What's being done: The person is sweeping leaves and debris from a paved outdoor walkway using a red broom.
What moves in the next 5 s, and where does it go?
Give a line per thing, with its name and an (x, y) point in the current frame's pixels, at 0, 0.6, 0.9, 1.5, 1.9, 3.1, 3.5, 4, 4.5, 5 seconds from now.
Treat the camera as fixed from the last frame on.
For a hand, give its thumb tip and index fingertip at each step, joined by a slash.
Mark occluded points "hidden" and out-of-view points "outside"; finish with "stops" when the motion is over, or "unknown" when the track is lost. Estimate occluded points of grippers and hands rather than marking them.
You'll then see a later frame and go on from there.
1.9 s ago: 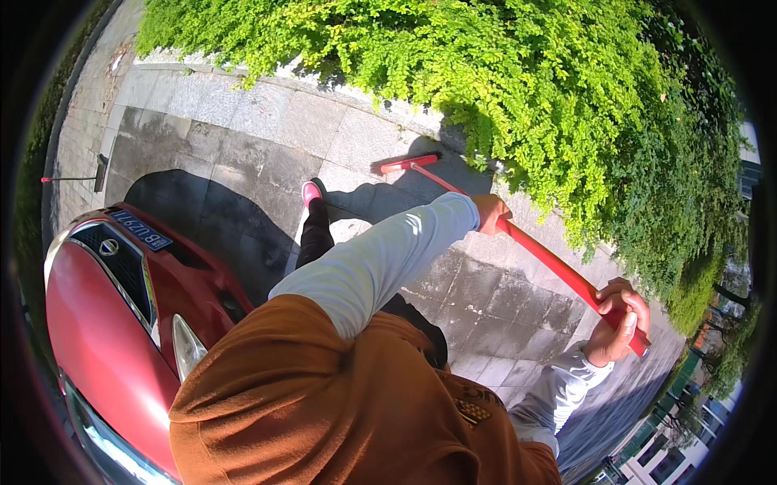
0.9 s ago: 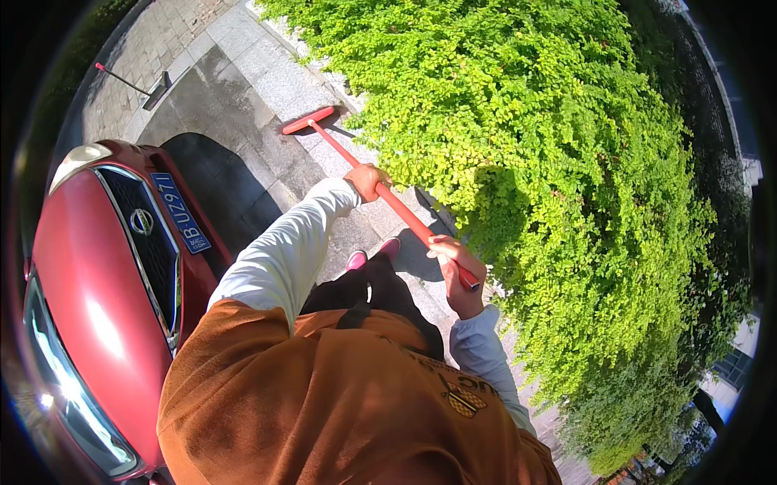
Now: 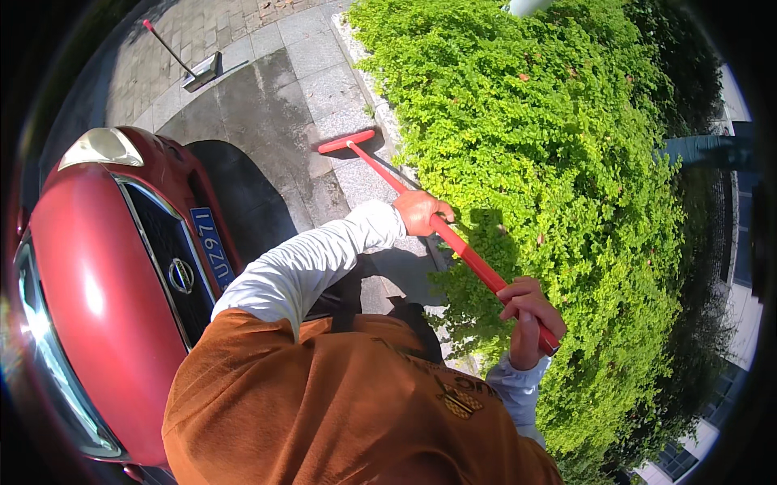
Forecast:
red broom: (439, 226) (380, 82) (373, 36) outside outside outside outside outside outside outside
left hand: (433, 222)/(444, 217) (385, 105)/(393, 101) (384, 77)/(395, 70) outside outside outside outside outside outside outside
right hand: (516, 304)/(508, 299) (429, 102)/(417, 94) outside outside outside outside unknown

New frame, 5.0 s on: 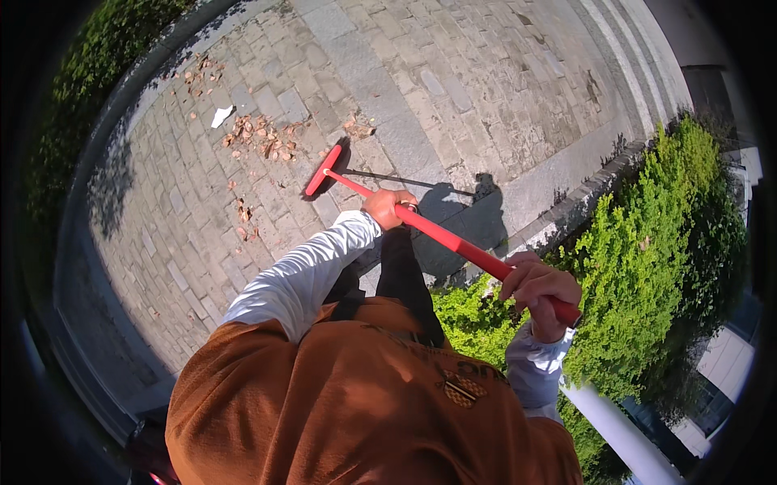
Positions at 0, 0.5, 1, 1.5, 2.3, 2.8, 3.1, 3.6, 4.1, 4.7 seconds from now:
red broom: (408, 216) (525, 149) (478, 82) (324, 54) (325, 23) outside outside outside outside outside
white paper scrap: (222, 116) (222, 116) (222, 116) (222, 116) outside outside outside outside hidden hidden
left hand: (407, 209)/(412, 202) (510, 165)/(520, 156) (470, 106)/(473, 97) (329, 84)/(332, 80) (321, 55)/(324, 51) outside outside outside (578, 30)/(582, 32) (535, 11)/(541, 13)
right hand: (527, 292)/(521, 298) (662, 180)/(658, 181) (642, 89)/(638, 87) (409, 12)/(401, 12) outside outside outside outside outside (632, 19)/(629, 15)

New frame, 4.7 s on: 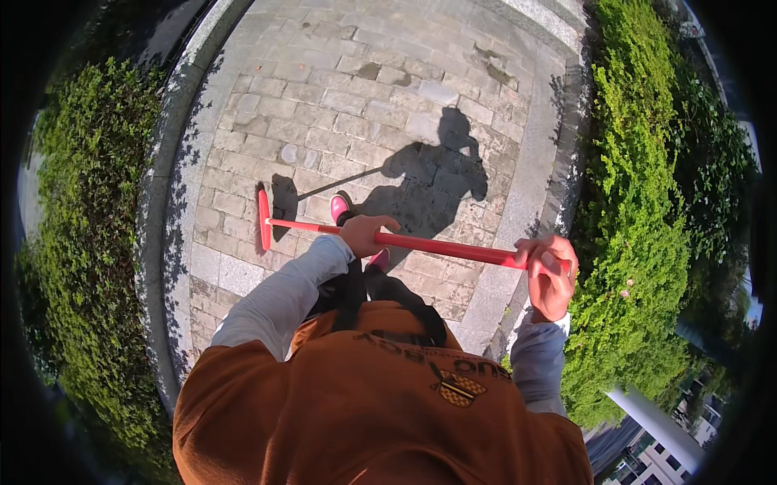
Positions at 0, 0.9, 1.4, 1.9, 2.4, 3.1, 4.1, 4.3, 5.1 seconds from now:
red broom: (388, 239) (374, 103) (574, 72) (604, 92) (571, 53) (514, 8) outside outside outside
left hand: (388, 241)/(396, 227) (374, 143)/(383, 135) (560, 105)/(562, 101) (588, 125)/(578, 113) (562, 75)/(553, 69) (510, 36)/(497, 31) (469, 33)/(466, 23) (456, 34)/(460, 25) outside
right hand: (547, 255)/(539, 241) (539, 63)/(534, 61) (633, 95)/(635, 80) (658, 105)/(661, 105) (610, 65)/(606, 49) (567, 6)/outside outside outside outside

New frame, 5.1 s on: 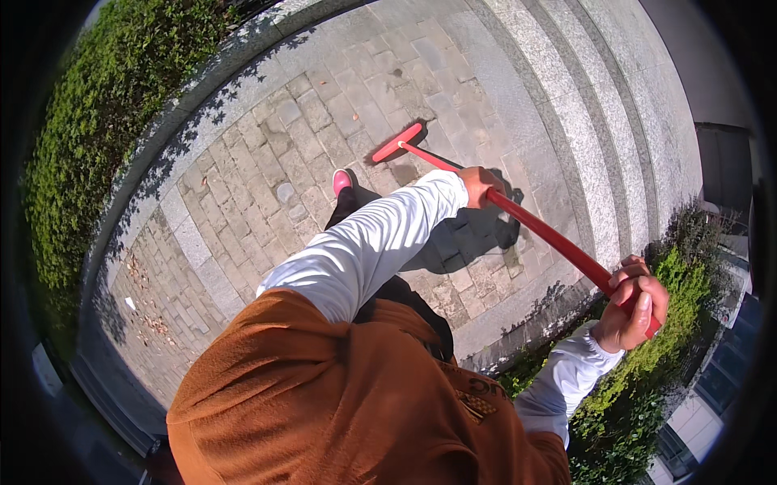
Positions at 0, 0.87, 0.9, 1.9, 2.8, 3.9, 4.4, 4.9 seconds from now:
red broom: (500, 200) (343, 58) (341, 60) (303, 5) (194, 31) (139, 112) (92, 112) (80, 146)
left hand: (489, 200)/(500, 197) (360, 89)/(365, 84) (351, 90)/(355, 86) (323, 38)/(326, 33) (228, 51)/(233, 42) (171, 125)/(171, 120) (131, 101)/(131, 91) (111, 139)/(110, 130)
right hand: (647, 298)/(645, 273) outside (470, 1)/outside outside outside (126, 50)/(122, 57) unknown

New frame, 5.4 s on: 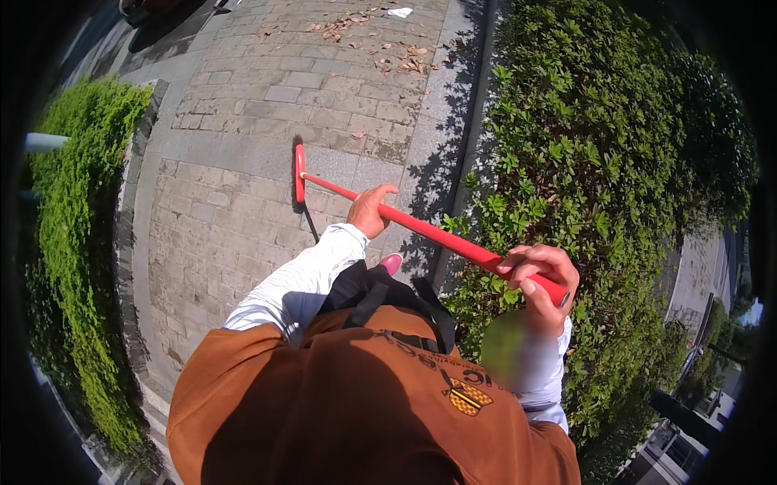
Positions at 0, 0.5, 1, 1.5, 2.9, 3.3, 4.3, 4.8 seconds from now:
red broom: (391, 213) (340, 184) (336, 104) (396, 33) outside outside outside outside
left hand: (390, 210)/(394, 193) (349, 195)/(349, 179) (358, 140)/(364, 127) (426, 68)/(428, 61) outside (324, 7)/(328, 0) outside outside
right hand: (523, 276)/(524, 251) (413, 127)/(409, 122) (433, 4)/(426, 7) outside outside outside unknown

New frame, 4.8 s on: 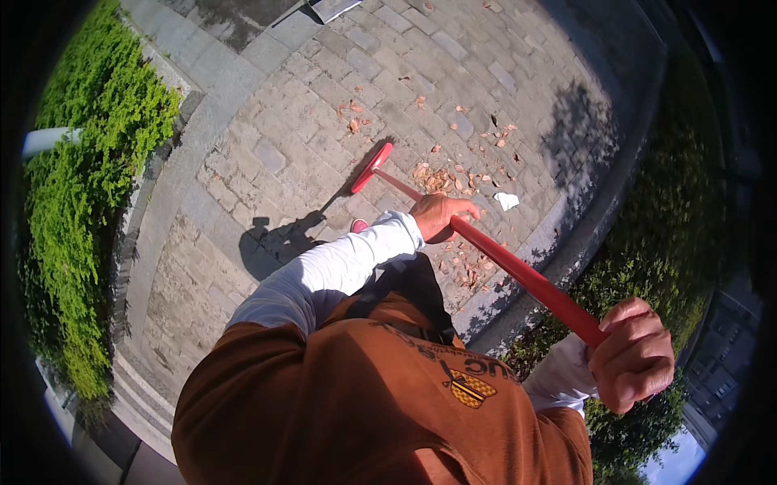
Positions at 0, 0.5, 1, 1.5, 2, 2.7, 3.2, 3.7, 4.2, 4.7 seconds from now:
red broom: (463, 228) (490, 140) (422, 76) (342, 27) outside (341, 18) (408, 16) (427, 39) (389, 58) (515, 112)
left hand: (461, 220)/(472, 215) (474, 156)/(488, 151) (421, 109)/(429, 103) (344, 60)/(353, 57) (343, 31)/(353, 26) (351, 56)/(357, 51) (428, 75)/(441, 62) (449, 98)/(457, 92) (390, 92)/(396, 92) (494, 145)/(502, 138)
right hand: (619, 400)/(613, 392) (657, 228)/(650, 229) (554, 70)/(549, 68) (403, 9)/(397, 5) outside outside outside outside (507, 58)/(498, 46) (689, 193)/(704, 183)

